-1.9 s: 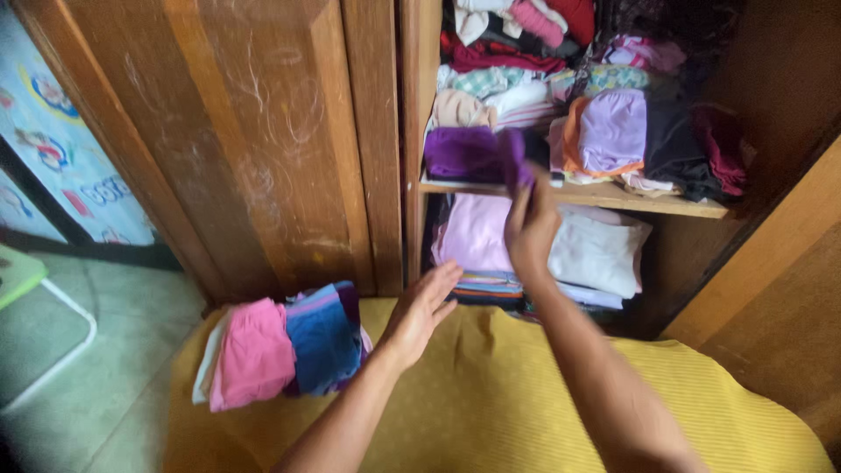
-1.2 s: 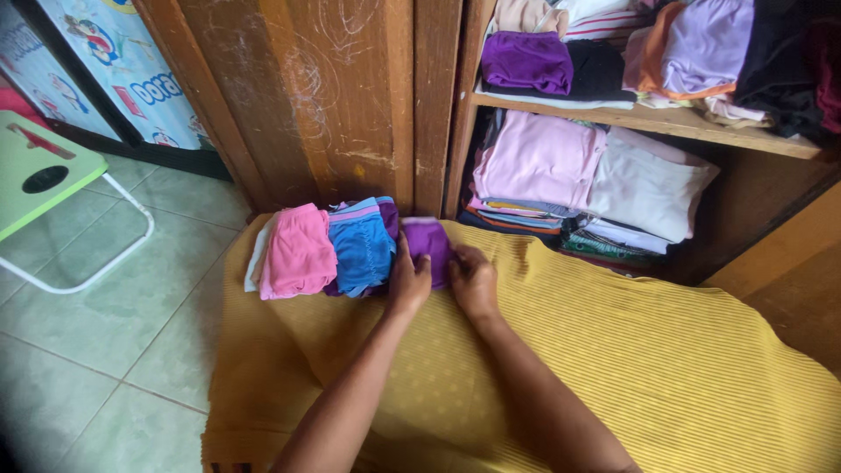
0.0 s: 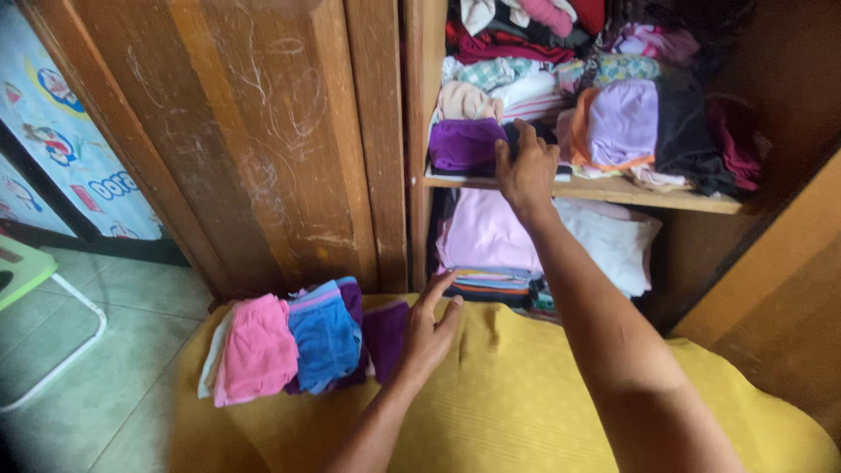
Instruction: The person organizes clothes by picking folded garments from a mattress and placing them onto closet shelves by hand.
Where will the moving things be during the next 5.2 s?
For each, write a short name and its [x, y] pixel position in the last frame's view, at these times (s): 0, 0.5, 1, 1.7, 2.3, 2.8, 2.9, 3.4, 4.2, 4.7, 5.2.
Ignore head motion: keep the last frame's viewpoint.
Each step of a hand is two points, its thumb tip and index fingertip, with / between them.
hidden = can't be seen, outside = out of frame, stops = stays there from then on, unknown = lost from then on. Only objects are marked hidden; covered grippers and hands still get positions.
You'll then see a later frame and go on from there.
bright purple folded underwear: [468, 145] [479, 135] [416, 281] [392, 317] [388, 309] [388, 309] [388, 309] [388, 309] hidden hidden hidden
lavender folded underwear: [623, 122] [623, 122] [623, 122] [623, 122] [629, 107] [630, 108] [633, 106] [482, 209] [392, 313] [407, 324] [407, 324]
maroon folded underwear: [737, 142] [737, 142] [737, 142] [737, 142] [737, 142] [737, 142] [737, 142] [737, 142] [737, 142] [737, 142] [733, 118]
left hand: [459, 299]/[454, 272] [438, 278]/[439, 257] [404, 278]/[399, 259] [409, 329]/[402, 300] [542, 256]/[546, 241] [571, 219]/[575, 211] [575, 217]/[580, 210] [470, 218]/[474, 210] [393, 341]/[377, 300] [504, 286]/[499, 259] [600, 238]/[600, 219]
right hand: [500, 144]/[516, 122] [497, 121]/[501, 97] [438, 290]/[434, 259] [427, 325]/[422, 302] [601, 146]/[620, 119] [591, 138]/[615, 131] [606, 137]/[609, 132] [496, 260]/[494, 238] [406, 338]/[408, 315] [566, 208]/[579, 181] [721, 144]/[729, 143]

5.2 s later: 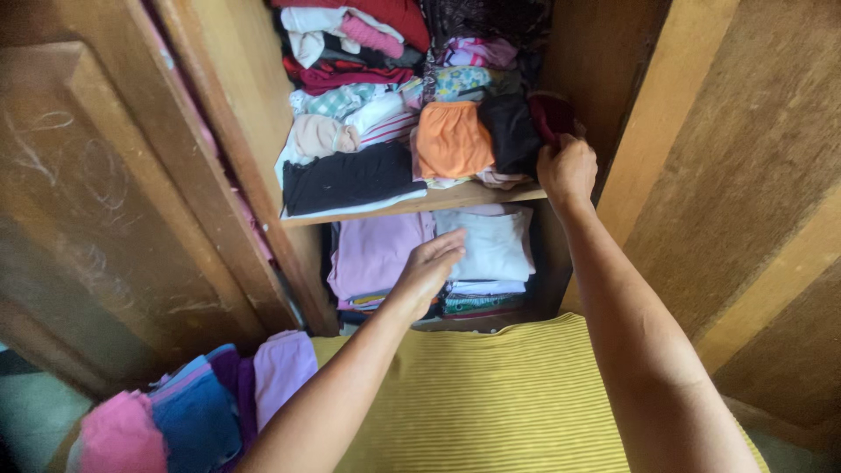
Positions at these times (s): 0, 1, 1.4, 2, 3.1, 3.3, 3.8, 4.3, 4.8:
maroon folded underwear: [553, 122] [440, 199] [304, 334] [270, 374] [281, 365] stops
plain black folded underwear: [509, 130] [509, 130] [509, 130] [509, 130] [516, 123] [542, 107] [391, 254] [203, 376] [152, 418]
left hand: [462, 253]/[464, 233] [454, 209]/[459, 203] [315, 335]/[312, 325] [280, 385]/[262, 355] [489, 230]/[496, 219] [489, 220]/[495, 211] [392, 239]/[410, 243] [203, 370]/[213, 359] [151, 417]/[120, 408]
right hand: [549, 146]/[557, 143] [471, 238]/[457, 201] [344, 341]/[338, 313] [300, 393]/[286, 369] [532, 154]/[533, 136] [566, 117]/[564, 115] [410, 298]/[410, 271] [230, 382]/[232, 368] [165, 441]/[143, 422]

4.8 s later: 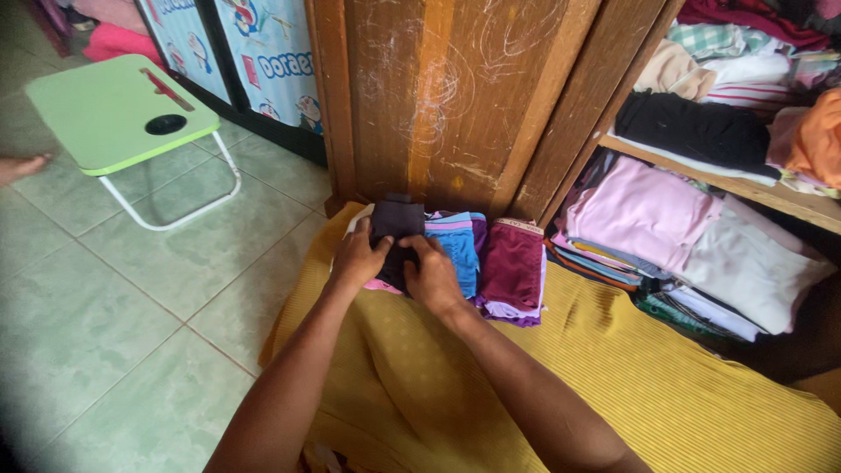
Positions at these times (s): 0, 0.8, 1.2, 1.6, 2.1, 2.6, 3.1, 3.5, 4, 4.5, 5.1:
orange folded underwear: [821, 138] [821, 138] [821, 138] [821, 138] outside outside [539, 233] [463, 250] [477, 251] stops
left hand: [391, 237]/[371, 217] [407, 219]/[399, 190] [474, 244]/[477, 216] [622, 231]/[629, 207] [803, 189]/[799, 161] [751, 158]/[730, 153] [517, 221]/[519, 183] [452, 251]/[445, 215] [579, 246]/[595, 215] [786, 253]/[794, 228] outside
right hand: [410, 263]/[404, 240] [407, 254]/[415, 218] [474, 263]/[475, 231] [653, 223]/[665, 198] outside outside [569, 262]/[582, 228] [472, 271]/[482, 242] [582, 246]/[582, 226] outside outside

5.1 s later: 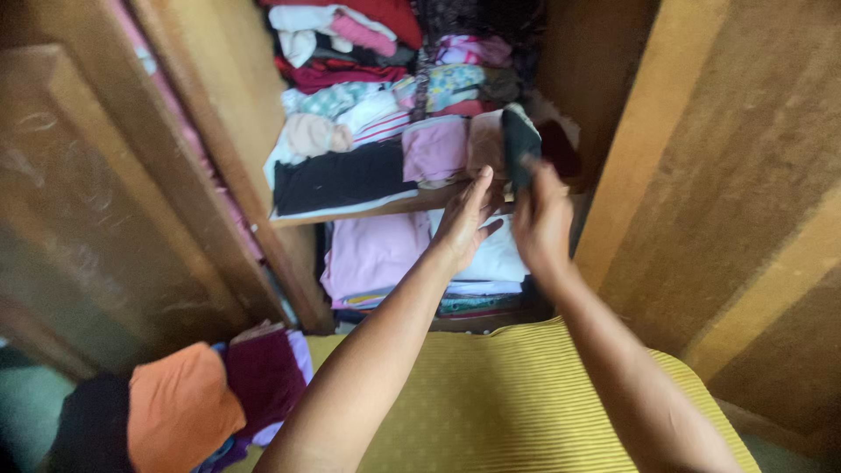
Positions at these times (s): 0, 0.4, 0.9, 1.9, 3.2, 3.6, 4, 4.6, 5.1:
black underwear with lettered waistband: [520, 147] [360, 292] [255, 372] [265, 349] stops
pale pink folded underwear: [486, 142] [486, 142] [486, 142] [496, 128] [183, 369] [127, 405] [129, 402] [120, 401] [120, 401]
lilac-pink underwear with white waistband: [435, 150] [435, 150] [435, 150] [435, 150] [435, 150] [435, 150] [435, 150] [435, 150] [447, 128]
left hand: [488, 177]/[495, 179] [355, 286]/[360, 276] [251, 376]/[218, 346] [460, 252]/[464, 230] [178, 368]/[165, 346] [127, 413]/[80, 391] [132, 414]/[85, 385] [385, 264]/[388, 233] [423, 209]/[420, 186]
right hand: [526, 190]/[526, 160] [381, 305]/[379, 276] [265, 388]/[261, 353] [472, 171]/[489, 136] [194, 389]/[184, 356] [149, 421]/[137, 397] [157, 416]/[148, 391] [439, 189]/[445, 170] [455, 125]/[469, 107]

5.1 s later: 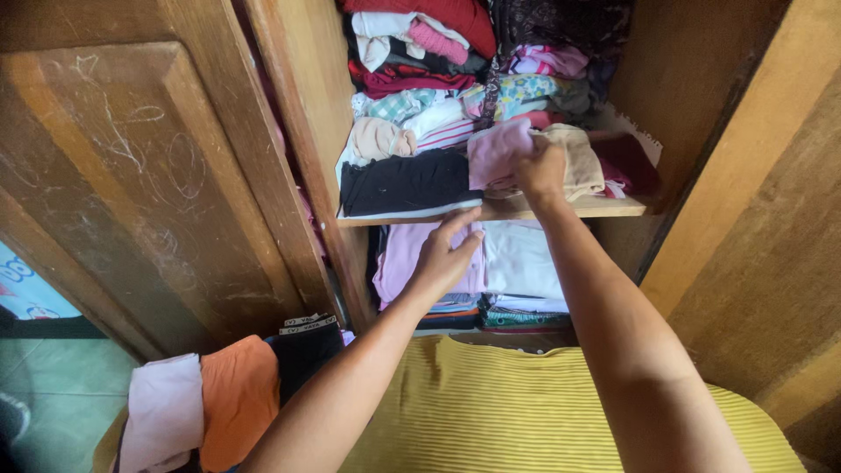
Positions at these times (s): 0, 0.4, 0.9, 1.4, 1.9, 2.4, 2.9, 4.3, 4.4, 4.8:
lilac-pink underwear with white waistband: [501, 154] [450, 234] [262, 367] [252, 389] [252, 373] [239, 393] stops
beige folded underwear: [576, 160] [576, 160] [576, 160] [576, 160] [576, 160] [576, 160] [561, 147] [311, 357] [305, 362] [314, 363]
left hand: [478, 237]/[476, 213] [432, 241]/[427, 224] [243, 375]/[216, 353] [241, 415]/[217, 377] [243, 407]/[232, 370] [470, 298]/[471, 270] [540, 185]/[539, 192] [300, 383]/[267, 343] [297, 390]/[279, 347] [304, 385]/[297, 345]
right hand: [511, 152]/[526, 134] [461, 248]/[464, 227] [267, 393]/[281, 376] [237, 422]/[228, 380] [271, 395]/[265, 362] [516, 243]/[519, 216] [572, 169]/[572, 159] [320, 379]/[331, 325] [319, 380]/[318, 337] [325, 385]/[327, 347]

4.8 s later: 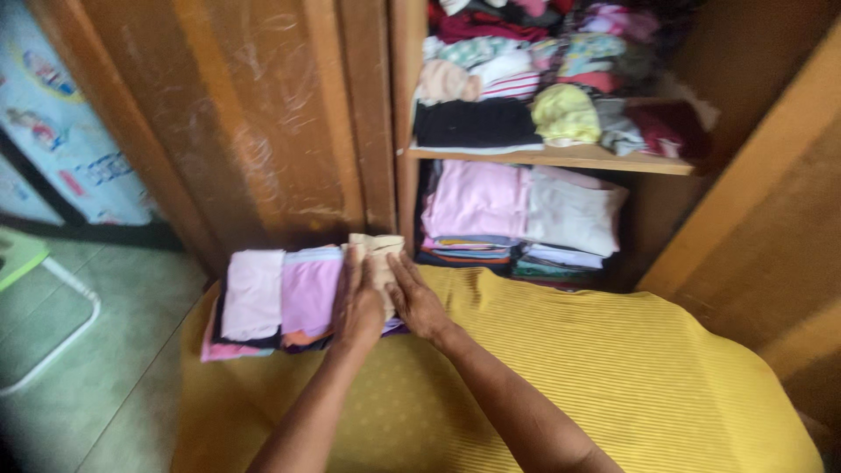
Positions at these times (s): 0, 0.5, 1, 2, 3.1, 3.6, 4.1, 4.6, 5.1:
maroon underwear with pink trim: [669, 129] [669, 129] [673, 104] [434, 235] [375, 261] [387, 270] stops
gray folded underwear: [619, 126] [619, 126] [619, 126] [619, 126] [619, 126] [619, 126] [627, 101] [564, 183] [372, 237]
left hand: [370, 286]/[366, 251] [532, 234]/[538, 203] [629, 154]/[624, 124] [429, 246]/[417, 235] [371, 277]/[361, 251] [510, 237]/[511, 210] [607, 169]/[608, 153] [553, 185]/[554, 176] [369, 230]/[365, 213]
right hand: [390, 285]/[393, 255] [579, 187]/[594, 161] [674, 124]/[673, 121] [456, 238]/[453, 212] [378, 279]/[374, 253] [551, 185]/[564, 153] [622, 119]/[625, 122] [594, 191]/[588, 182] [387, 239]/[390, 205]

